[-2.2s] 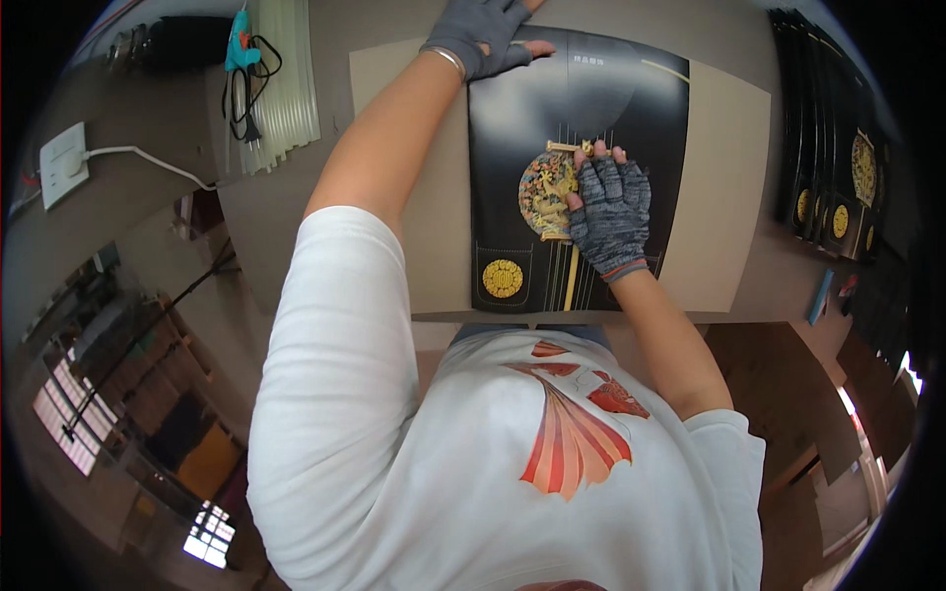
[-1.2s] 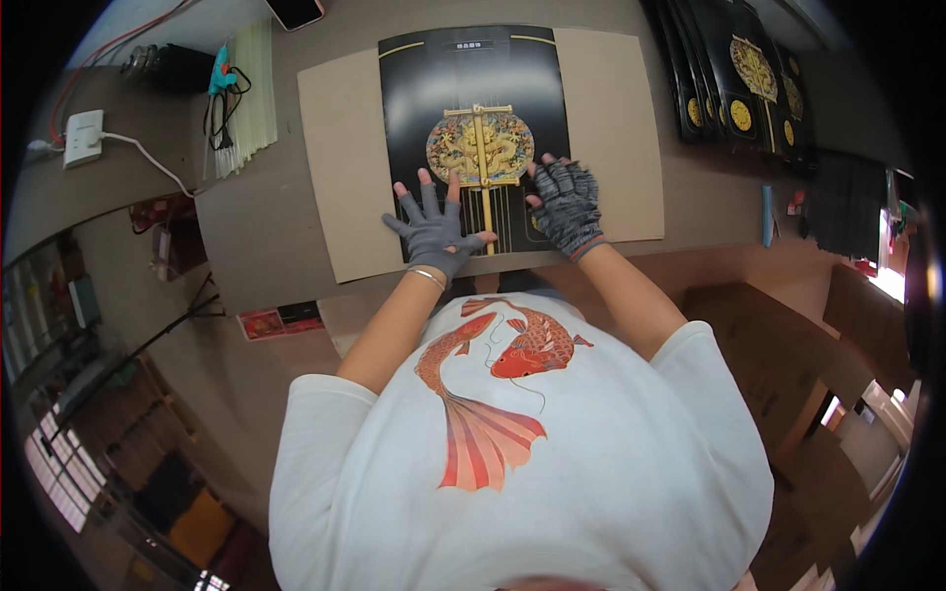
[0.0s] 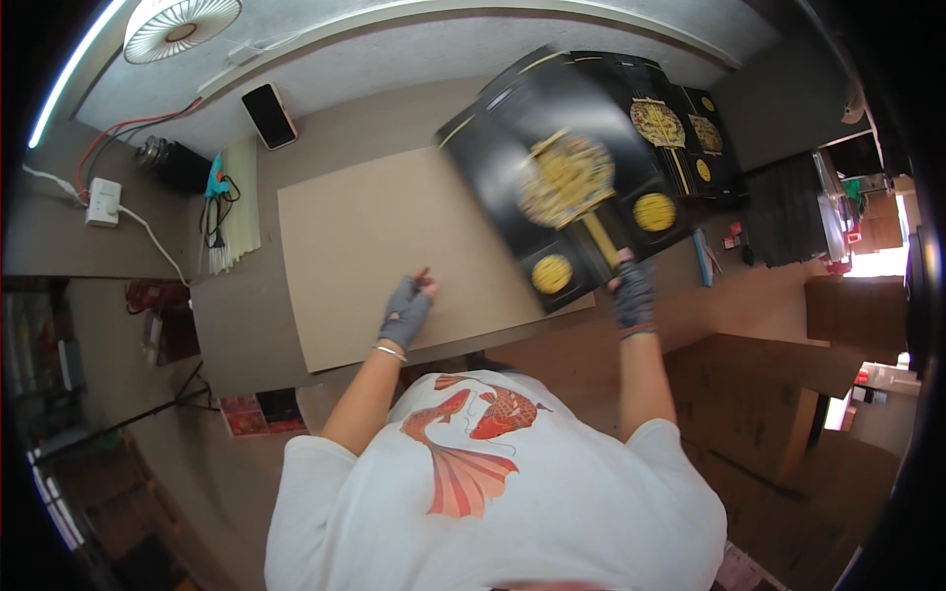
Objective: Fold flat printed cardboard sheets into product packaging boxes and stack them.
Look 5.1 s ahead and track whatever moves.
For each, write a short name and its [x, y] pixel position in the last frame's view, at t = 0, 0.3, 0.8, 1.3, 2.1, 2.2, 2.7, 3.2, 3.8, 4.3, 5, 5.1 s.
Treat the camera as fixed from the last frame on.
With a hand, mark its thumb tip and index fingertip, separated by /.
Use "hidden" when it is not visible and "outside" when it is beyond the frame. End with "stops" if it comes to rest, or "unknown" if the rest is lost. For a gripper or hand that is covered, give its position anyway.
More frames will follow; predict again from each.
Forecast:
black and gold printed cardboard sleeve: [562, 174] [662, 136] [650, 125] stops
black and gold printed cardboard sleeve: [414, 251] [439, 243] [427, 246] [441, 248] [437, 253] [434, 253] [426, 253] [427, 254] [424, 251] [423, 261] [419, 254] [421, 252]
left hand: [430, 289]/[422, 268] [330, 314]/[289, 299] [322, 322]/[286, 307] [410, 300]/[384, 242] unknown
right hand: [623, 245]/[623, 251] [694, 195]/[696, 197] [578, 263]/[594, 243] [567, 259]/[570, 210] [523, 216]/[531, 175] [518, 217]/[518, 179] [429, 273]/[423, 237] [429, 271]/[423, 235] [427, 271]/[427, 234] [432, 181]/[437, 145] [471, 360]/[460, 330] [446, 300]/[442, 277]

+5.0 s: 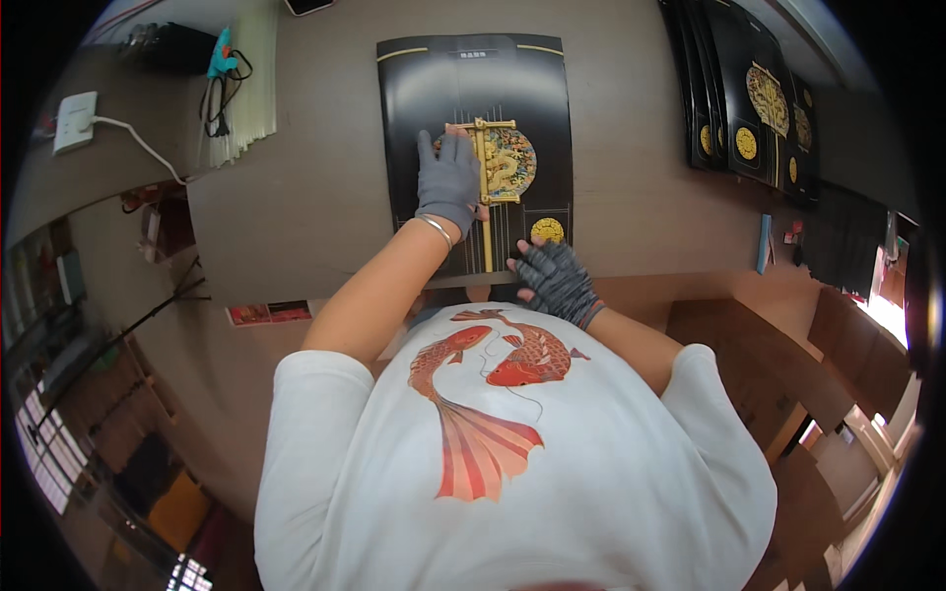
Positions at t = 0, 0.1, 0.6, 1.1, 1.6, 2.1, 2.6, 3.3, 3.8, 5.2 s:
black and gold printed cardboard sleeve: [479, 155] [481, 153] [485, 158] [486, 161] [478, 158] [477, 155] [479, 164] [488, 158] [492, 163] [743, 117]
left hand: [480, 213]/[464, 152] [484, 215]/[466, 149] [450, 124]/[431, 68] [448, 127]/[438, 67] [442, 280]/[420, 233] [486, 234]/[442, 153] [483, 246]/[463, 169] [414, 240]/[400, 201] [427, 245]/[398, 232] [678, 170]/[668, 177]
right hand: [518, 286]/[513, 250] [503, 214]/[501, 186] [490, 173]/[484, 137] [491, 167]/[483, 134] [476, 183]/[477, 147] [524, 140]/[521, 111] [517, 54]/[522, 22] [564, 265]/[576, 234] [567, 253]/[580, 219] [737, 210]/[745, 191]

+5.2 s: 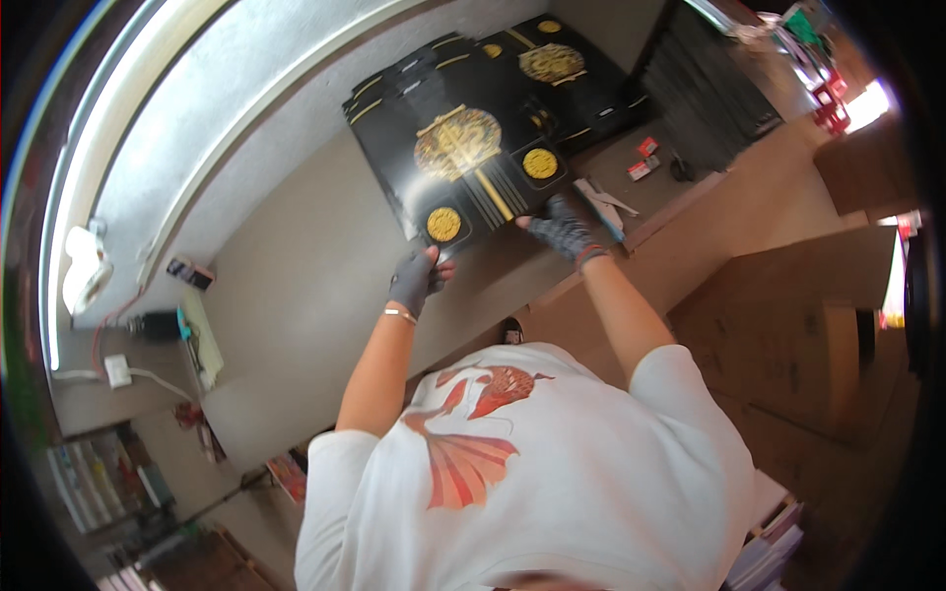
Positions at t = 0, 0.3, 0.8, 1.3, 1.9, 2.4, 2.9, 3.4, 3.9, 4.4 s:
black and gold printed cardboard sleeve: [455, 142] [459, 148] [460, 153] [463, 152] [454, 151] [451, 155] [451, 154] [452, 154] [446, 148] [434, 152]
light blue stapler: [600, 208] [602, 209] [519, 313] [483, 270] [521, 289] [565, 239] [575, 235] [558, 223] [608, 250] [583, 257]
left hand: [435, 244]/[441, 253] [445, 255]/[452, 260] [450, 256]/[458, 251] [456, 256]/[463, 249] [442, 261]/[460, 261] [528, 210]/[546, 214] [528, 206]/[546, 208] [534, 214]/[547, 221] [366, 211]/[365, 213] [506, 227]/[529, 239]
right hand: [517, 218]/[526, 189] [602, 238]/[622, 197] [515, 330]/[512, 316] [486, 298]/[482, 275] [513, 308]/[517, 295] [558, 270]/[558, 247] [567, 260]/[569, 243] [548, 246]/[557, 246] [598, 269]/[592, 254] [588, 286]/[579, 266]

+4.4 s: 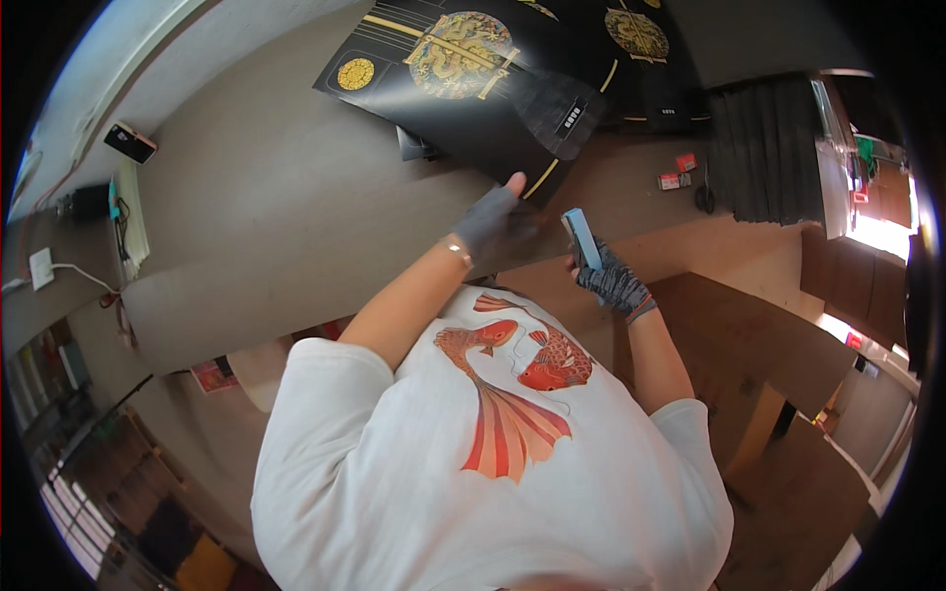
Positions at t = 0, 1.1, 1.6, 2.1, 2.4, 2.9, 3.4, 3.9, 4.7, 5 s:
black and gold printed cardboard sleeve: hidden hidden hidden [513, 26] [513, 26] [507, 51] [503, 80] [503, 70] stops
black and gold printed cardboard sleeve: [470, 65] [482, 76] [466, 78] [325, 122] [281, 150] stops
light blue stapler: [584, 245] [529, 217] [593, 188] [532, 238] [558, 239] [539, 241] [515, 223] [551, 255] [592, 203] [574, 247]
left hand: [515, 178]/[532, 199] [475, 188]/[479, 185] [431, 192]/[432, 185] [289, 234]/[281, 214] [280, 190]/[260, 185] [467, 154]/[468, 164] [477, 194]/[494, 194] [475, 199]/[475, 199] [557, 172]/[572, 187] [526, 184]/[530, 189]
right hand: [573, 273]/[571, 247] [512, 235]/[525, 227] [572, 208]/[581, 205] [512, 258]/[521, 234] [536, 255]/[540, 239] [526, 267]/[528, 236] [498, 251]/[494, 226] [532, 273]/[535, 256] [566, 218]/[575, 218] [563, 259]/[565, 245]

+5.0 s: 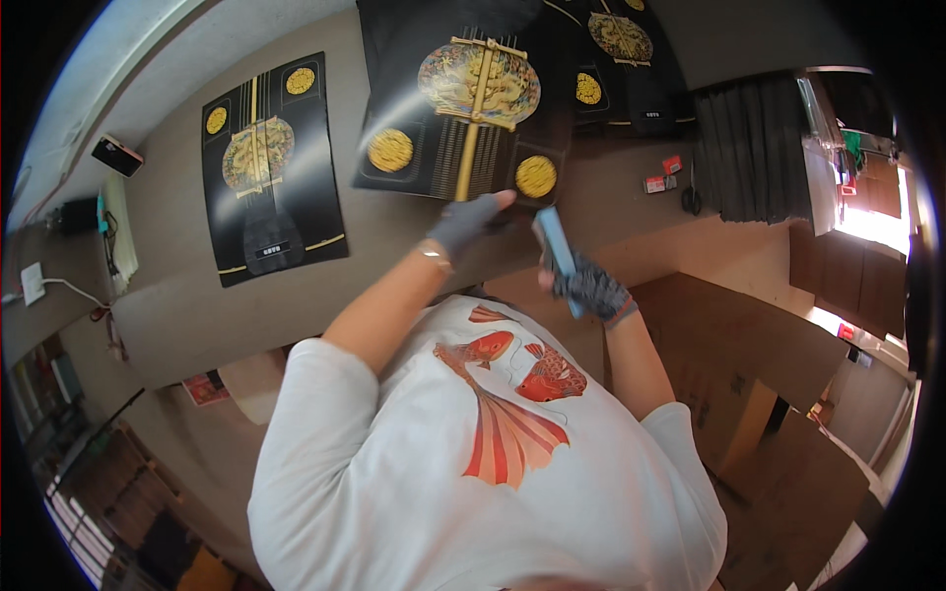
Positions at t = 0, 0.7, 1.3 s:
black and gold printed cardboard sleeve: [479, 80] [463, 66] [474, 85]
light blue stapler: [559, 254] [566, 250] [520, 230]
left hand: [509, 192]/[514, 197] [483, 168]/[495, 181] [473, 195]/[485, 190]
right hand: [547, 266]/[550, 252] [559, 281]/[556, 250] [508, 257]/[517, 249]

